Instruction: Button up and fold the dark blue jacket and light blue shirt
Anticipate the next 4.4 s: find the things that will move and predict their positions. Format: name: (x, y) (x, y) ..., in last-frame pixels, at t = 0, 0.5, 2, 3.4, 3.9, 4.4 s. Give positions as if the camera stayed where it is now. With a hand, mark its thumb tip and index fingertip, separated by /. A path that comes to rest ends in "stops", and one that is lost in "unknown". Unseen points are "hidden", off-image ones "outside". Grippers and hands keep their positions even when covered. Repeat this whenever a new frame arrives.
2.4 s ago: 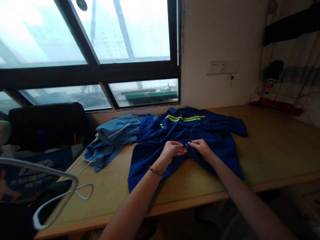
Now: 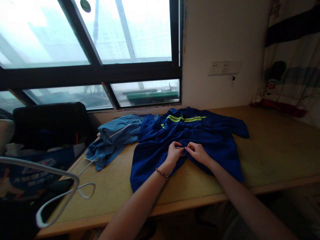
dark blue jacket: (189, 137) (189, 137) (209, 160) (208, 161) (208, 162) (211, 162)
left hand: (184, 149)/(181, 145) (187, 152)/(188, 146) (156, 177)/(160, 171) (169, 137)/(162, 134) (168, 138)/(164, 135) (171, 129)/(176, 130)
right hand: (186, 148)/(189, 152) (189, 147)/(193, 151) (260, 162)/(253, 159) (194, 130)/(197, 126) (243, 132)/(244, 129) (217, 77)/(214, 83)

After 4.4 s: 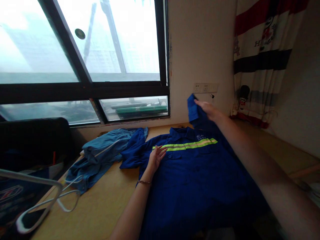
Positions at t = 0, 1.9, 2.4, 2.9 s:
left hand: (158, 147)/(163, 147) (119, 152)/(123, 150) unknown
right hand: (195, 104)/(193, 107) (210, 161)/(210, 160) (180, 154)/(178, 154) (186, 148)/(179, 145)

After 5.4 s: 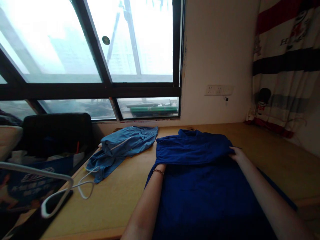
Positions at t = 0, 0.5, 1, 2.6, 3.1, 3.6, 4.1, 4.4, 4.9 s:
dark blue jacket: (202, 177) (201, 176) (203, 177) (197, 172) (192, 154) (193, 178) (195, 184) (195, 185) (196, 188)
right hand: (228, 147)/(228, 144) (231, 146)/(232, 142) (233, 148)/(235, 142) (221, 138)/(223, 137) (225, 103)/(227, 101) (236, 174)/(233, 168) unknown

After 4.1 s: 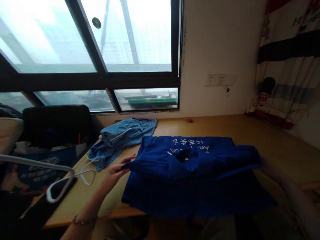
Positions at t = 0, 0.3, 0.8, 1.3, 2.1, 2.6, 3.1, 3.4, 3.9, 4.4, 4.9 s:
dark blue jacket: (191, 172) (191, 173) (191, 176) (192, 177) (190, 162) (189, 164) (190, 164) (189, 164) (194, 162) (215, 167) (220, 165)
left hand: (131, 169)/(136, 166) (127, 191)/(134, 175) (135, 192)/(145, 180) (139, 204)/(151, 190) (142, 184)/(154, 173) (131, 182)/(145, 171) (174, 164)/(175, 158) (176, 162)/(173, 157) (180, 182)/(179, 167) (184, 161)/(189, 152) (200, 189)/(207, 177)

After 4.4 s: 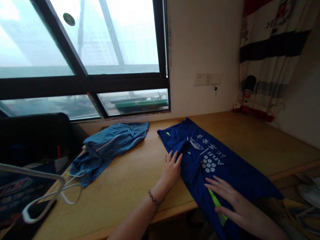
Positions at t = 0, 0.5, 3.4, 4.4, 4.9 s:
dark blue jacket: (210, 167) (214, 164) (225, 141) stops
light blue shirt: (106, 146) (106, 146) (106, 146) (124, 148) (143, 150)
left hand: (179, 164)/(183, 154) (196, 192)/(203, 179) (126, 187)/(125, 173) (156, 164)/(159, 164) (160, 167)/(161, 155)
right hand: (216, 207)/(206, 185) (205, 179)/(204, 166) (177, 161)/(174, 153) (170, 155)/(171, 152) (194, 148)/(195, 147)

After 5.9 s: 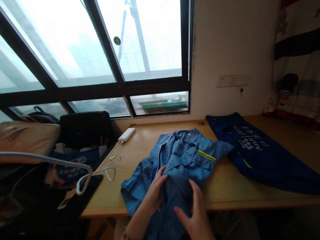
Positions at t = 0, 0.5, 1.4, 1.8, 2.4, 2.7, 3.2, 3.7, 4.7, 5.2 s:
light blue shirt: (176, 170) (190, 175) (191, 178) (189, 183) (183, 176) (183, 173) (180, 170) (181, 171) stops
left hand: (170, 175)/(171, 166) (160, 193)/(156, 181) (173, 170)/(176, 168) (176, 159)/(174, 152) (182, 148)/(182, 142) (185, 152)/(182, 145) (179, 149)/(178, 148) stops
right hand: (183, 201)/(193, 179) (242, 163)/(239, 156) outside (195, 169)/(199, 159) (188, 147)/(190, 140) (186, 149)/(185, 147) (188, 141)/(184, 141) unknown

